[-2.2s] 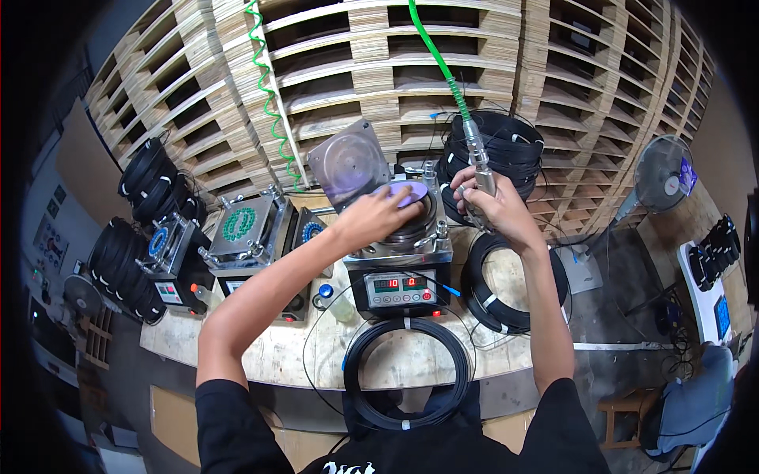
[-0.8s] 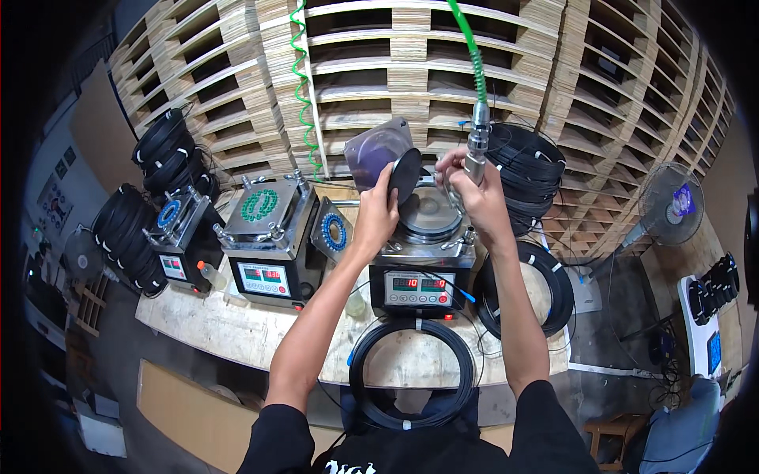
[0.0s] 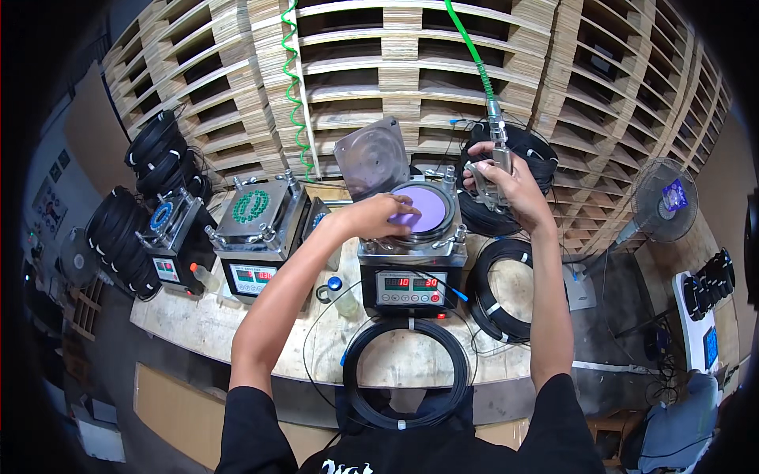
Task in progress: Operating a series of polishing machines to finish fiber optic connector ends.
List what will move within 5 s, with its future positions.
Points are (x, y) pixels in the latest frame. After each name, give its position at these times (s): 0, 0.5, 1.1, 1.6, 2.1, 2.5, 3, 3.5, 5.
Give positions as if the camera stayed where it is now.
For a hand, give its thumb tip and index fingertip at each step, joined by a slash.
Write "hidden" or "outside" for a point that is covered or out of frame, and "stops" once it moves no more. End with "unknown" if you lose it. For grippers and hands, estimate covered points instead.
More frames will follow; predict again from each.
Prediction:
metal spray gun on green hose: (497, 156) (495, 153) (398, 174) (280, 122) (286, 134) (290, 150) (311, 130) stops
clear bottle with blue cap: (344, 300) (344, 300) (344, 300) (344, 300) (344, 300) (344, 300) (342, 298) (354, 218) (377, 172)
left hand: (402, 230)/(419, 213) (423, 229)/(429, 203) (416, 144)/(428, 138) (295, 87)/(293, 94) (292, 108)/(288, 113) (296, 136)/(293, 128) (344, 306)/(343, 290) (358, 222)/(355, 197) (383, 180)/(386, 177)
right hand: (481, 163)/(473, 153) (478, 153)/(472, 145) (404, 194)/(398, 196) (484, 224)/(475, 220) (503, 277)/(496, 274) (483, 270)/(477, 267) (476, 269)/(469, 267) (467, 244)/(459, 240) (465, 233)/(459, 230)

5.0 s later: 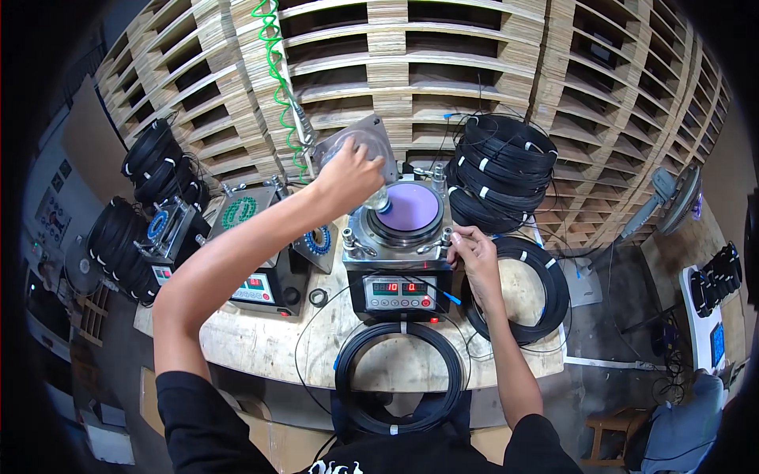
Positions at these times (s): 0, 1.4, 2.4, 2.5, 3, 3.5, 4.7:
clear bottle with blue cap: (359, 175) (374, 171) (333, 210) (319, 233) (327, 280) stops
square metal fixture plate with green sockets: (362, 145) (362, 145) (362, 145) (362, 145) (362, 145) (351, 166) (405, 195)
left hand: (368, 183)/(372, 179) (381, 177)/(385, 169) (352, 222)/(331, 197) (336, 235)/(313, 220) (342, 279)/(316, 257) (353, 207)/(348, 202) (371, 201)/(364, 186)
right hand: (455, 235)/(449, 231) (456, 237)/(453, 232) (456, 239)/(454, 232) (456, 238)/(454, 230) (459, 238)/(456, 230) (346, 125)/(351, 128) (441, 197)/(445, 178)

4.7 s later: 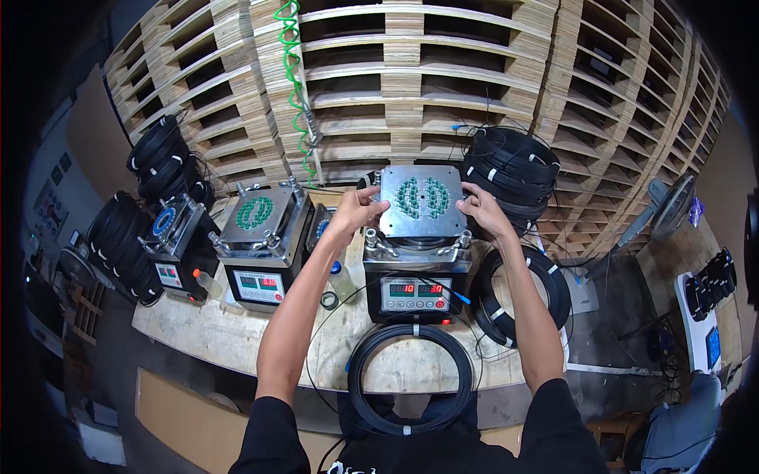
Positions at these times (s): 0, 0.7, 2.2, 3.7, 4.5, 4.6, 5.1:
black fiber cable coil with blue connectors: (410, 379) (410, 379) (410, 384) (235, 248) (238, 259) (239, 259) (233, 253)
left hand: (388, 205)/(380, 191) (384, 214)/(377, 204) (377, 353)/(368, 342) (232, 220)/(234, 215) (225, 212)/(230, 213) (221, 205)/(228, 201) (228, 162)/(248, 158)
right hand: (454, 203)/(458, 186) (450, 214)/(454, 200) (473, 342)/(468, 336) (322, 212)/(321, 195) (318, 201)/(319, 185) (317, 196)/(316, 181) (300, 175)/(301, 178)

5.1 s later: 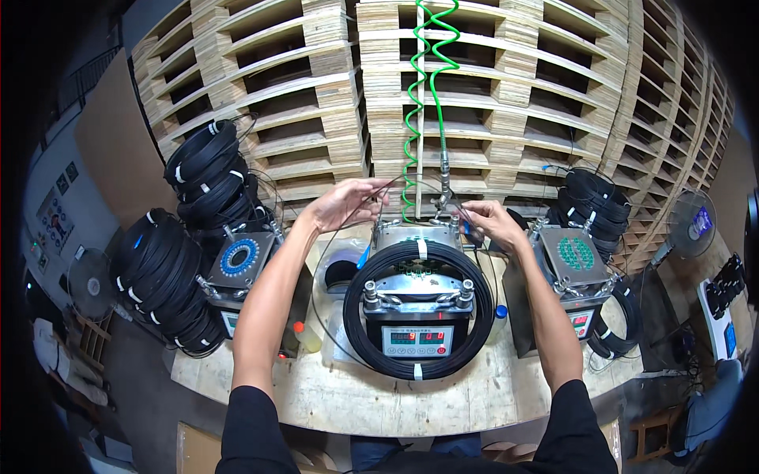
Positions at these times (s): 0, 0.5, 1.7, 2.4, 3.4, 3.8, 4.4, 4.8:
left hand: (373, 188)/(393, 187) (383, 198)/(397, 186) (404, 222)/(408, 220) (410, 226)/(415, 216) (408, 235)/(412, 223) (409, 244)/(417, 234) (410, 242)/(407, 235) (416, 245)/(429, 224)
right hand: (462, 214)/(454, 217) (447, 209)/(441, 213) (431, 234)/(427, 231) (426, 243)/(425, 235) (425, 247)/(431, 243) (426, 246)/(431, 240) (430, 244)/(432, 237) (434, 226)/(431, 219)

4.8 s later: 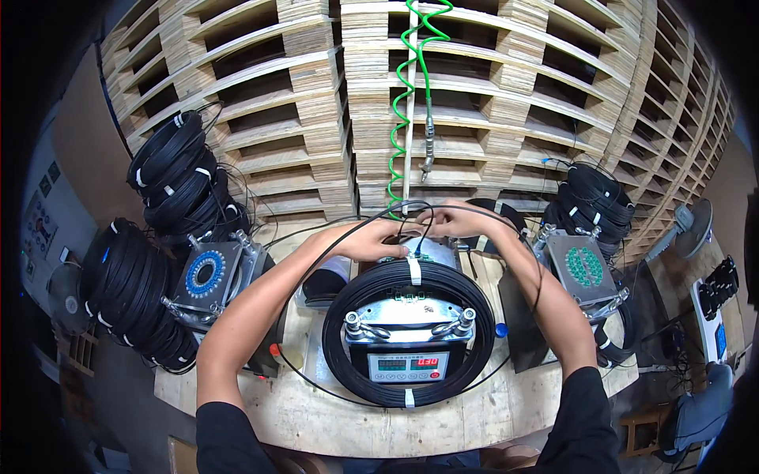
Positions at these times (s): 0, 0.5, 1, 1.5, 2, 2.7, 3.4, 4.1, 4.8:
left hand: (405, 257)/(420, 230) (410, 253)/(413, 224) (410, 252)/(415, 227) (412, 252)/(418, 226) (375, 200)/(384, 200) (351, 210)/(351, 205) (356, 211)/(350, 219) (302, 251)/(297, 236) (351, 329)/(350, 318)
right hand: (426, 231)/(422, 220) (443, 212)/(447, 220) (454, 209)/(451, 206) (454, 213)/(446, 208) (439, 249)/(458, 200) (444, 247)/(458, 203) (445, 247)/(458, 206) (549, 240)/(541, 221) (445, 338)/(444, 312)

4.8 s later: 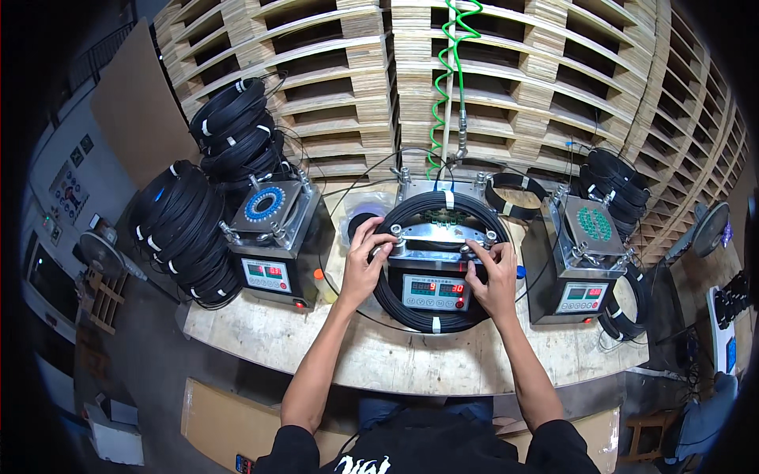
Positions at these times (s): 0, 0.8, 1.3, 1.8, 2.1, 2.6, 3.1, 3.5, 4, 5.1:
left hand: (394, 247)/(393, 241) (390, 242)/(386, 240) (382, 243)/(380, 248) (383, 245)/(380, 248) (383, 245)/(380, 247) (381, 243)/(379, 245) (383, 244)/(380, 245) (379, 277)/(368, 258) (357, 259)/(363, 242) (385, 241)/(381, 232)
right hand: (472, 267)/(472, 241) (469, 269)/(471, 241) (505, 255)/(509, 251) (499, 257)/(511, 241) (504, 256)/(507, 246) (457, 307)/(474, 270) (454, 305)/(474, 266) (484, 317)/(493, 300) (518, 266)/(522, 251) (503, 250)/(507, 252)

